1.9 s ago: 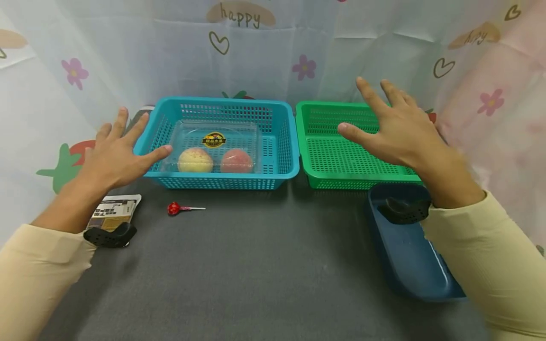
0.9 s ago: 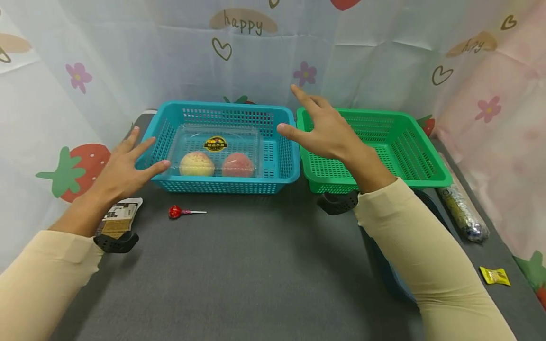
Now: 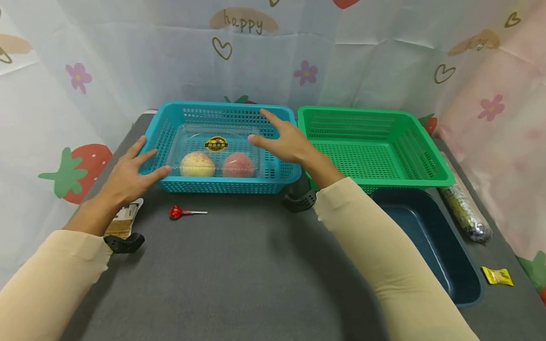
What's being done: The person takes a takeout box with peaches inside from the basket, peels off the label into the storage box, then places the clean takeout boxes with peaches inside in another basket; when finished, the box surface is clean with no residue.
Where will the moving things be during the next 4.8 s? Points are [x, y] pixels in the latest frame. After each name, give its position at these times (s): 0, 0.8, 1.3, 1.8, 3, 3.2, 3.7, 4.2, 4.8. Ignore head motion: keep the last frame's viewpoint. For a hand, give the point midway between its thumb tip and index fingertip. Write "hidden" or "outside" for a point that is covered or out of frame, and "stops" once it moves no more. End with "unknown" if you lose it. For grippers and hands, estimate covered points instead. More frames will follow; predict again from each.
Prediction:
clear plastic takeout box of peaches: [216, 152] [216, 152] [215, 152] [221, 146] [250, 143] [258, 150] [277, 174] [289, 202] [293, 227]
black and yellow label sticker: [216, 144] [216, 144] [215, 144] [219, 136] [253, 127] [261, 134] [282, 159] [295, 187] [299, 212]
right hand: [254, 126] [246, 148] [243, 149] [250, 135] [297, 137] [307, 145] [329, 170] [343, 199] [342, 221]

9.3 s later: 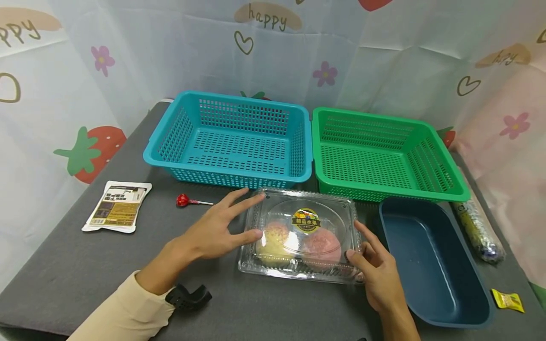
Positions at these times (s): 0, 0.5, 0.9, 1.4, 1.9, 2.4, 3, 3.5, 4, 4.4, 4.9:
black and yellow label sticker: [306, 222] [306, 222] [306, 222] [306, 222] [306, 222] [306, 222] [305, 221] [306, 221] [306, 220] [312, 213] [336, 216]
right hand: [343, 231] [343, 231] [343, 230] [347, 212] [322, 197] [302, 200] [301, 206] [302, 207] [303, 206] [309, 200] [331, 201]

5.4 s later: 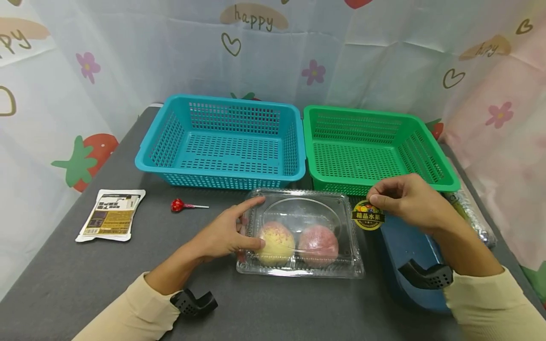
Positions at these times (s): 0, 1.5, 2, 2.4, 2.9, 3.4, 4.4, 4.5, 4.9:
black and yellow label sticker: [369, 216] [406, 243] [401, 247] stops
right hand: [358, 199] [392, 226] [387, 229] [386, 230] [389, 226] [396, 211] [428, 162] [429, 163] [426, 171]

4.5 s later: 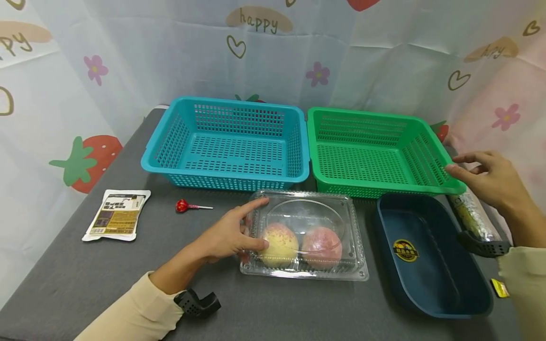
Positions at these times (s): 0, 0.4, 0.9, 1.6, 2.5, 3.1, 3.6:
clear plastic takeout box of peaches: [304, 235] [304, 236] [303, 235] [311, 229] [374, 153] [390, 138] [384, 148]
left hand: [266, 219] [265, 219] [264, 219] [266, 213] [320, 136] [347, 126] [348, 134]
right hand: [435, 165] [432, 173] [426, 177] unknown

